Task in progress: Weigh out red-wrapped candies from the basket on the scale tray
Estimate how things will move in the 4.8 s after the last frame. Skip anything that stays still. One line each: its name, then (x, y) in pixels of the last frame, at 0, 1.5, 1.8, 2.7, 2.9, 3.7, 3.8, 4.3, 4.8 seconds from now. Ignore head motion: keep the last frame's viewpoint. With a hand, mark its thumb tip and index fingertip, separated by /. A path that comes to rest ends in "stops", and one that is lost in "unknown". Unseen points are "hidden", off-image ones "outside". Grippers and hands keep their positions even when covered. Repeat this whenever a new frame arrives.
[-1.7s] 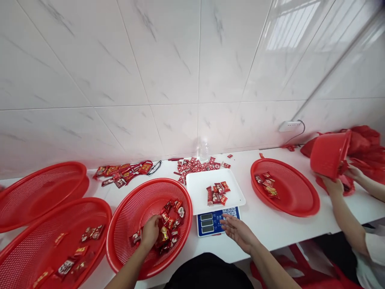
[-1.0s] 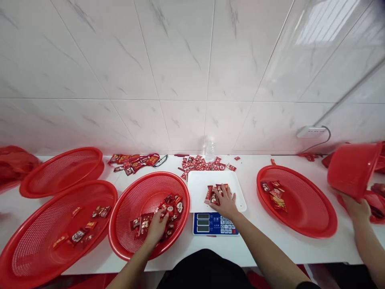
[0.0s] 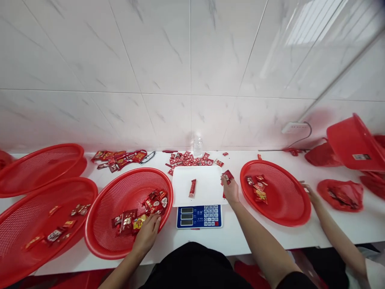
bunch of red-wrapped candies: (227, 178) (223, 198) (217, 197) (277, 201) (279, 203) stops
long red-wrapped candy: (192, 188) (198, 188) (209, 190) hidden hidden hidden hidden hidden hidden
bunch of red-wrapped candies: hidden hidden hidden hidden hidden hidden hidden (163, 196) (187, 193)
left hand: (160, 218)/(162, 216) (199, 194)/(200, 195) (215, 196)/(211, 196) (161, 196)/(159, 195) unknown
right hand: (222, 179)/(223, 178) (219, 191)/(216, 195) (217, 189)/(213, 192) (284, 194)/(284, 193) unknown

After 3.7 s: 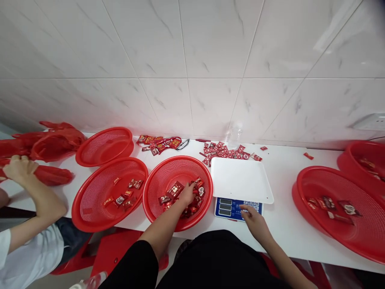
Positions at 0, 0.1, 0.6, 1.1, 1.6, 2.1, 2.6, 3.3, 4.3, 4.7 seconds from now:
bunch of red-wrapped candies: hidden hidden (208, 181) (233, 182) stops
left hand: (196, 194)/(197, 186) (193, 192)/(196, 188) (211, 176)/(211, 175) (203, 190)/(199, 176) (205, 191)/(205, 186) (209, 175)/(206, 173) (217, 174)/(214, 165) (201, 189)/(202, 184) (220, 181)/(224, 174) (196, 192)/(196, 186)
right hand: (242, 211)/(240, 207) (240, 211)/(238, 207) (236, 209)/(234, 206) (241, 210)/(238, 207) (234, 215)/(231, 212) (237, 214)/(234, 211) (238, 211)/(236, 208) (237, 215)/(234, 212) (238, 210)/(236, 209) (240, 212)/(237, 210)

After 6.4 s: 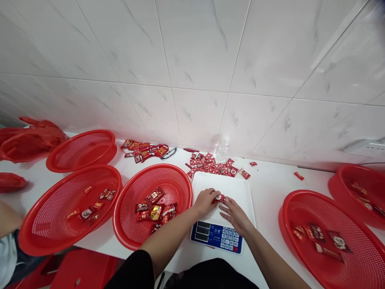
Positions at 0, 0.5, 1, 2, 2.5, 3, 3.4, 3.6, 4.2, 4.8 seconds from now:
bunch of red-wrapped candies: (218, 197) (206, 191) (204, 202) (176, 213) (115, 170) (86, 155) stops
pair of small red candies: hidden hidden hidden hidden hidden hidden hidden hidden (173, 223) (167, 214)
left hand: (218, 204)/(222, 194) (212, 187)/(210, 186) (205, 200)/(202, 198) (162, 204)/(164, 210) (89, 166)/(89, 163) unknown
right hand: (227, 198)/(223, 197) (221, 202)/(219, 198) (200, 215)/(207, 199) (159, 233)/(167, 211) (180, 229)/(190, 215) (180, 227)/(189, 215) (186, 231)/(194, 216) (198, 236)/(204, 222) (226, 248)/(224, 232) (224, 242)/(222, 229)

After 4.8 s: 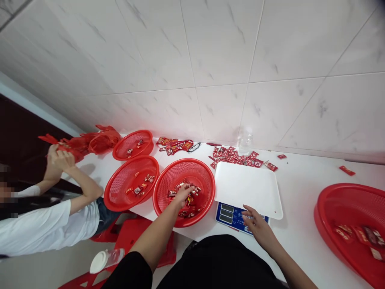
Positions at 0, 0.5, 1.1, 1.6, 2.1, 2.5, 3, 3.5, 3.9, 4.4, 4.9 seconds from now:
red and yellow candy packet: hidden (218, 187) (237, 205) (229, 204) (233, 205) (231, 204) (247, 186) stops
pair of small red candies: (194, 190) (224, 180) (233, 181) stops
dark red candy packet: (183, 183) (183, 183) (183, 183) (183, 183) (183, 183) (183, 183) (183, 183) (195, 187) (193, 185) (198, 183) (199, 180)
left hand: (196, 188)/(192, 187) (222, 177)/(221, 176) (239, 207)/(237, 201) (228, 204)/(227, 201) (230, 203)/(232, 205) (226, 198)/(227, 202) (186, 188)/(182, 178) (193, 195)/(193, 185) (196, 187)/(194, 184) (196, 187)/(199, 178) (199, 179)/(199, 174)
right hand: (244, 216)/(243, 207) (237, 217)/(238, 208) (237, 208)/(236, 206) (232, 204)/(228, 206) (233, 204)/(228, 210) (231, 204)/(228, 208) (244, 202)/(238, 203) (240, 205)/(236, 206) (238, 208)/(235, 207) (234, 209)/(233, 209) (234, 210)/(233, 210)

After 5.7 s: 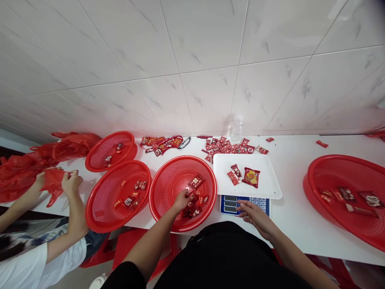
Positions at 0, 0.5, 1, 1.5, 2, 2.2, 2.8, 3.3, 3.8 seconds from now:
handful of small red candies: (191, 198) (210, 197) (240, 191) (239, 186) stops
small red-wrapped candy: hidden hidden hidden hidden (191, 208) (194, 207) (197, 198) (199, 191) (198, 185)
left hand: (196, 198)/(191, 196) (209, 197)/(205, 195) (232, 185)/(230, 181) (199, 187)/(200, 186) (193, 217)/(192, 205) (194, 214)/(194, 204) unknown
right hand: (241, 204)/(238, 203) (236, 200)/(232, 197) (243, 188)/(244, 183) (250, 197)/(250, 191) (244, 199)/(242, 195) stops

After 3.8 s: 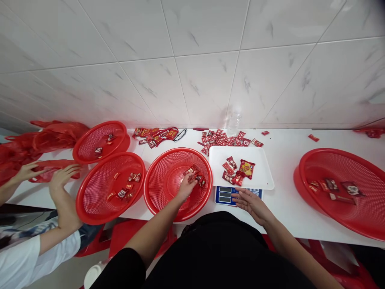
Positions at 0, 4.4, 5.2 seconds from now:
small red-wrapped candy: (193, 177) (211, 190) (191, 179)
left hand: (196, 181)/(196, 175) (210, 186)/(209, 189) (194, 183)/(193, 178)

